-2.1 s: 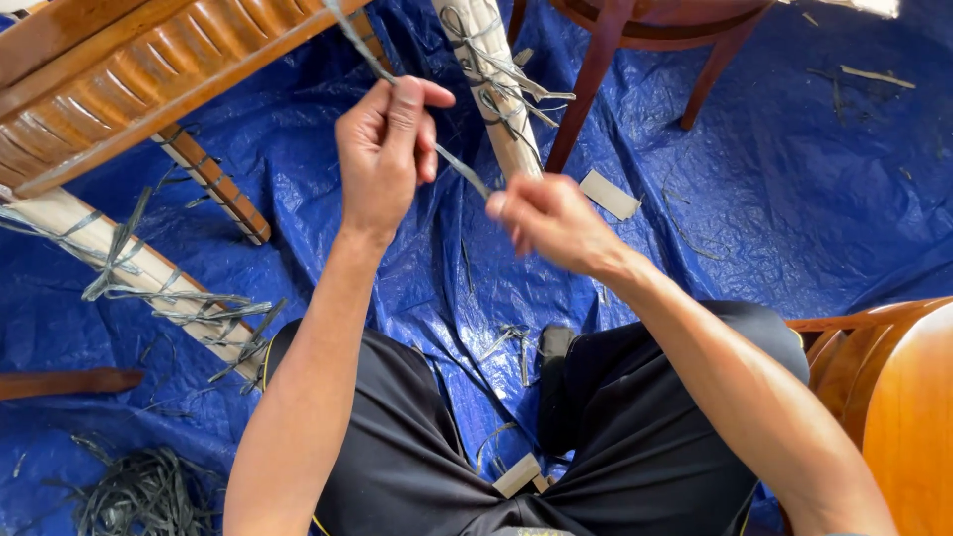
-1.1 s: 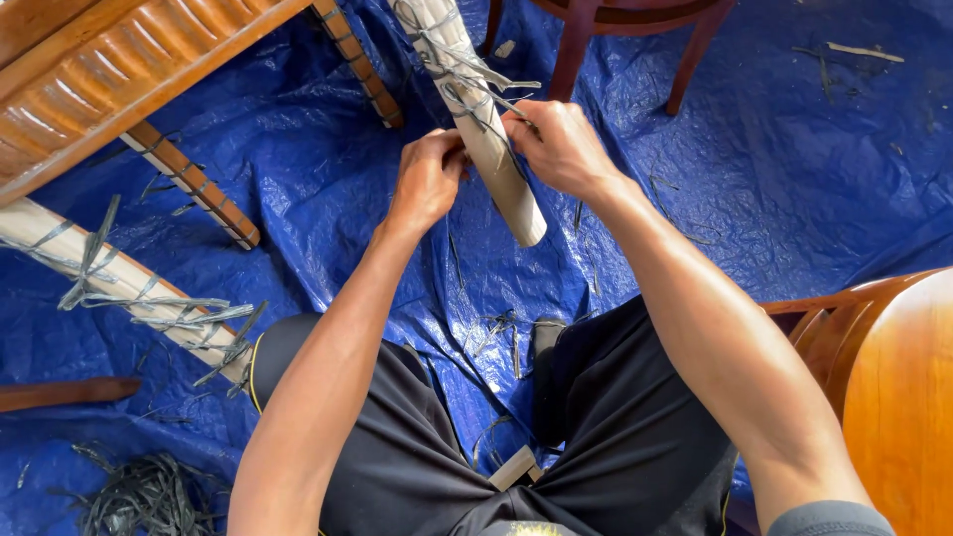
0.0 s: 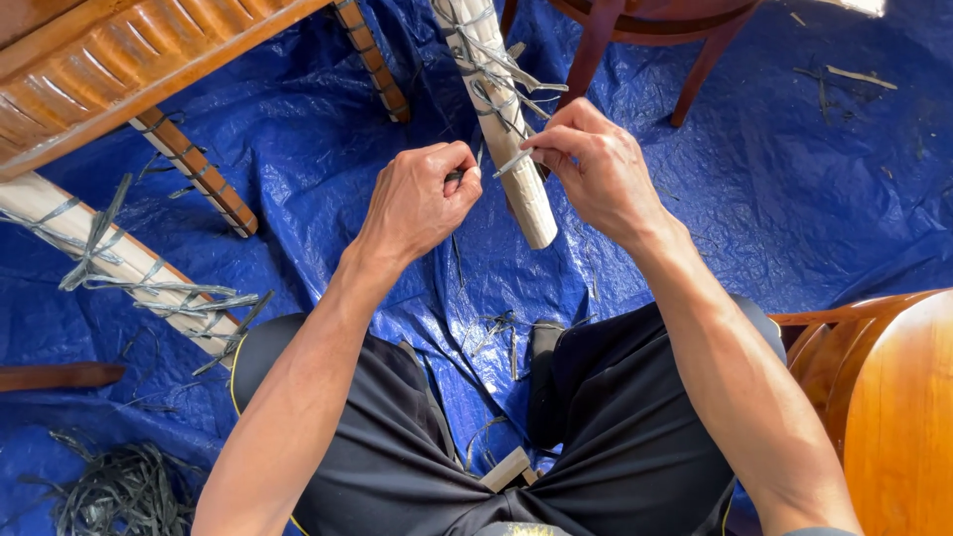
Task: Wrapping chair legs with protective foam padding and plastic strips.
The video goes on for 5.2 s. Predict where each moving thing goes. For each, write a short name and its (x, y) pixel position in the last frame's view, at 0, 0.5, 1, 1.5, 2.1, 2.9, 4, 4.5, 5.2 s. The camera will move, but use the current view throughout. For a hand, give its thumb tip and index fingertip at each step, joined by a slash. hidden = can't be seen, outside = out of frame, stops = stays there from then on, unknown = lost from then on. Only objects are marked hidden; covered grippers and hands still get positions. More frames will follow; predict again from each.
grey plastic strip: (503, 161) (501, 157) (496, 158) (502, 172) (508, 155) (512, 129) (500, 127) (496, 139) (511, 148)
left hand: (474, 171)/(463, 179) (494, 188)/(485, 192) (517, 189)/(503, 190) (484, 156)/(493, 151) (492, 143)/(501, 152) (447, 120)/(464, 128) (514, 148)/(514, 143) (487, 120)/(489, 126) (506, 144)/(502, 136)
right hand: (536, 154)/(528, 145) (521, 151)/(513, 142) (511, 168)/(501, 148) (518, 172)/(498, 161) (512, 164)/(511, 155) (532, 130)/(528, 127) (514, 131)/(520, 124) (507, 135)/(513, 138) (518, 147)/(518, 134)

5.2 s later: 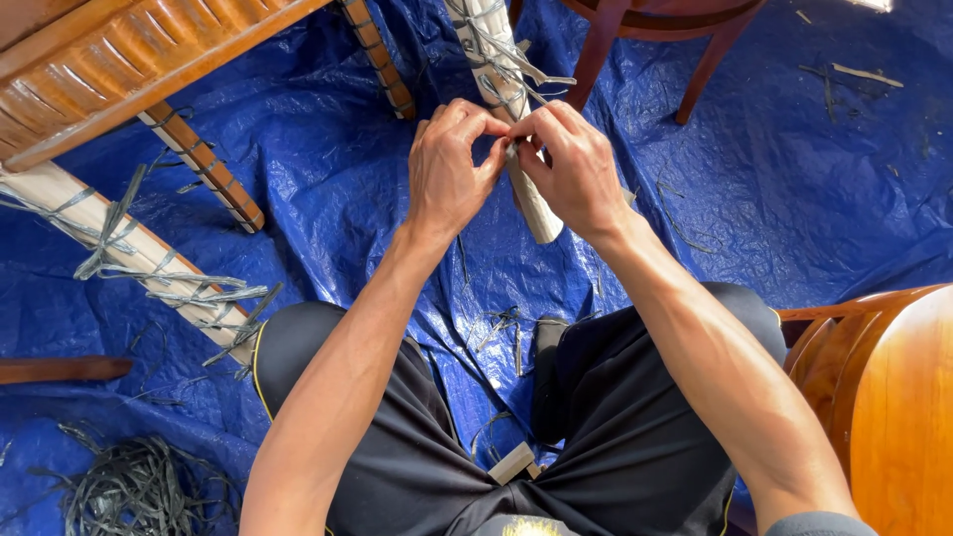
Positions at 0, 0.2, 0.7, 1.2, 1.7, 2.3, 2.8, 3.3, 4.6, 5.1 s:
grey plastic strip: (511, 146) (516, 142) (511, 136) (514, 133) (548, 135) (526, 124) stops
grey plastic strip: hidden hidden hidden hidden hidden (485, 333) (495, 196) (542, 144) (553, 119) (589, 108)
left hand: (506, 143)/(502, 134) (508, 140)/(497, 140) (503, 126)/(507, 131) (478, 114)/(484, 126) (435, 108)/(431, 138) (446, 104)/(443, 134) (489, 163)/(482, 150) (509, 189)/(515, 171) (483, 141)/(485, 144) (488, 162)/(475, 170)
right hand: (518, 145)/(518, 133) (521, 137)/(522, 125) (517, 145)/(521, 135) (541, 131)/(550, 128) (547, 265)/(555, 256) (505, 320)/(505, 320) (503, 190)/(515, 195) (562, 113)/(555, 134) (633, 84)/(620, 115) (715, 51)/(691, 92)

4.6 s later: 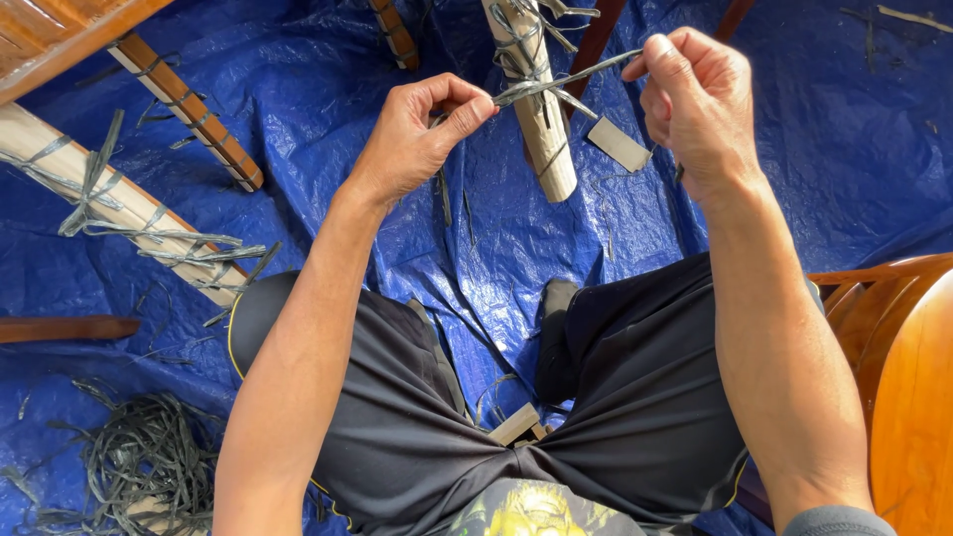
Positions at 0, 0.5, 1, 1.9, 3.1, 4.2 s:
grey plastic strip: (563, 80) (602, 69) (656, 83) (775, 67) (677, 84) (563, 94)
left hand: (488, 105)/(491, 109) (493, 128)/(480, 137) (457, 175)/(448, 170) (410, 269)/(411, 260) (565, 182)/(558, 199) (506, 107)/(504, 121)
right hand: (651, 42)/(636, 76) (744, 3)/(714, 50) outside/(821, 17) (904, 14)/(870, 34) outside (599, 98)/(595, 99)

